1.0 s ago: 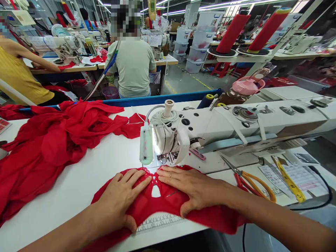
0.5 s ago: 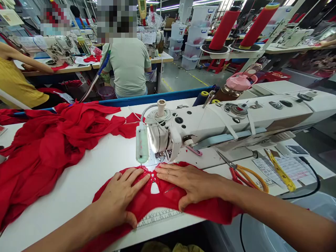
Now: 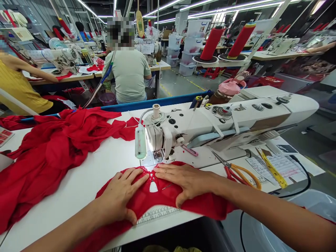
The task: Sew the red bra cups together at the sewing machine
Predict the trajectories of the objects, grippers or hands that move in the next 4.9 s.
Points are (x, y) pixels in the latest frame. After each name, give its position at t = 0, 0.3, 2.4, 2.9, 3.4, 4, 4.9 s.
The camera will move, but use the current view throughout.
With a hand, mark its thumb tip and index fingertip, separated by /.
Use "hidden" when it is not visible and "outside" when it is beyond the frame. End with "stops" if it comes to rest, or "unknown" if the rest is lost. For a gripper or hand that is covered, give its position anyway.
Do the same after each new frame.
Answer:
red bra piece with two cups: (154, 197) (154, 197) (186, 227) (183, 228) (195, 222) (199, 227) outside
right hand: (175, 209)/(155, 175) (176, 212)/(154, 176) (171, 188)/(161, 190) (170, 198)/(160, 190) (204, 220)/(196, 211) (204, 211)/(197, 204) outside/(212, 239)

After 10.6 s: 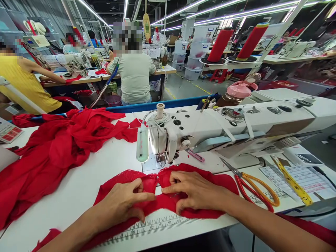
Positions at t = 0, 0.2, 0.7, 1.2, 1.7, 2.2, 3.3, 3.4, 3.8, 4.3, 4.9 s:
red bra piece with two cups: (159, 199) (158, 199) (158, 199) (156, 198) (146, 194) (149, 195) (155, 201) stops
left hand: (146, 215)/(155, 198) (146, 216)/(153, 201) (147, 215)/(152, 192) (148, 213)/(145, 208) (149, 202)/(143, 208) (145, 202)/(147, 202) (143, 211)/(152, 200) (143, 211)/(152, 201) (145, 217)/(151, 201) (146, 223)/(152, 200) (146, 223)/(151, 200)
right hand: (174, 208)/(164, 195) (175, 208)/(165, 196) (175, 210)/(163, 195) (170, 199)/(159, 195) (158, 194)/(154, 197) (155, 192)/(148, 194) (170, 212)/(159, 199) (172, 215)/(159, 200) (173, 216)/(159, 200) (173, 214)/(159, 200) (173, 218)/(159, 199)

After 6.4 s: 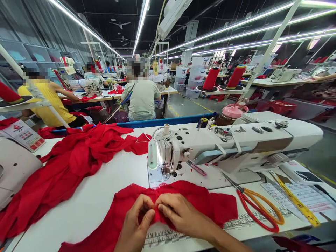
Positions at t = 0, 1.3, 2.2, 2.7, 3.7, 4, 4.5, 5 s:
red bra piece with two cups: (156, 204) (158, 209) (158, 208) (158, 208) (159, 209) (157, 210) (156, 209) (159, 213)
thin metal needle: hidden (157, 215) (157, 214) (156, 213) (173, 200) (179, 196) hidden hidden
left hand: (153, 207)/(152, 211) (154, 214)/(146, 192) (150, 203)/(143, 191) (150, 203)/(142, 190) (156, 215)/(150, 196) (150, 213)/(139, 191) (154, 215)/(140, 190) (157, 228)/(152, 203)
right hand: (161, 207)/(156, 212) (163, 217)/(168, 230) (163, 215)/(169, 229) (162, 214)/(167, 228) (162, 205)/(169, 227) (181, 194)/(181, 209) (154, 218)/(160, 221) (164, 196)/(163, 206)

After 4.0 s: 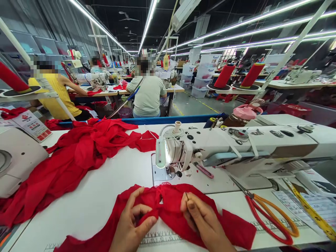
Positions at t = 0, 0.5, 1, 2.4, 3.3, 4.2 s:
red bra piece with two cups: (162, 209) (160, 208) (163, 212) (162, 212) (156, 216) (161, 211)
thin metal needle: (186, 197) hidden hidden hidden (159, 207) hidden
left hand: (155, 211)/(143, 188) (158, 214)/(144, 187) (161, 227)/(156, 201) (154, 220)/(150, 199) (153, 227)/(149, 199) unknown
right hand: (189, 195)/(187, 211) (158, 217)/(165, 221) (170, 195)/(168, 205) (177, 226)/(168, 217) (162, 218)/(165, 223) (174, 216)/(168, 220)

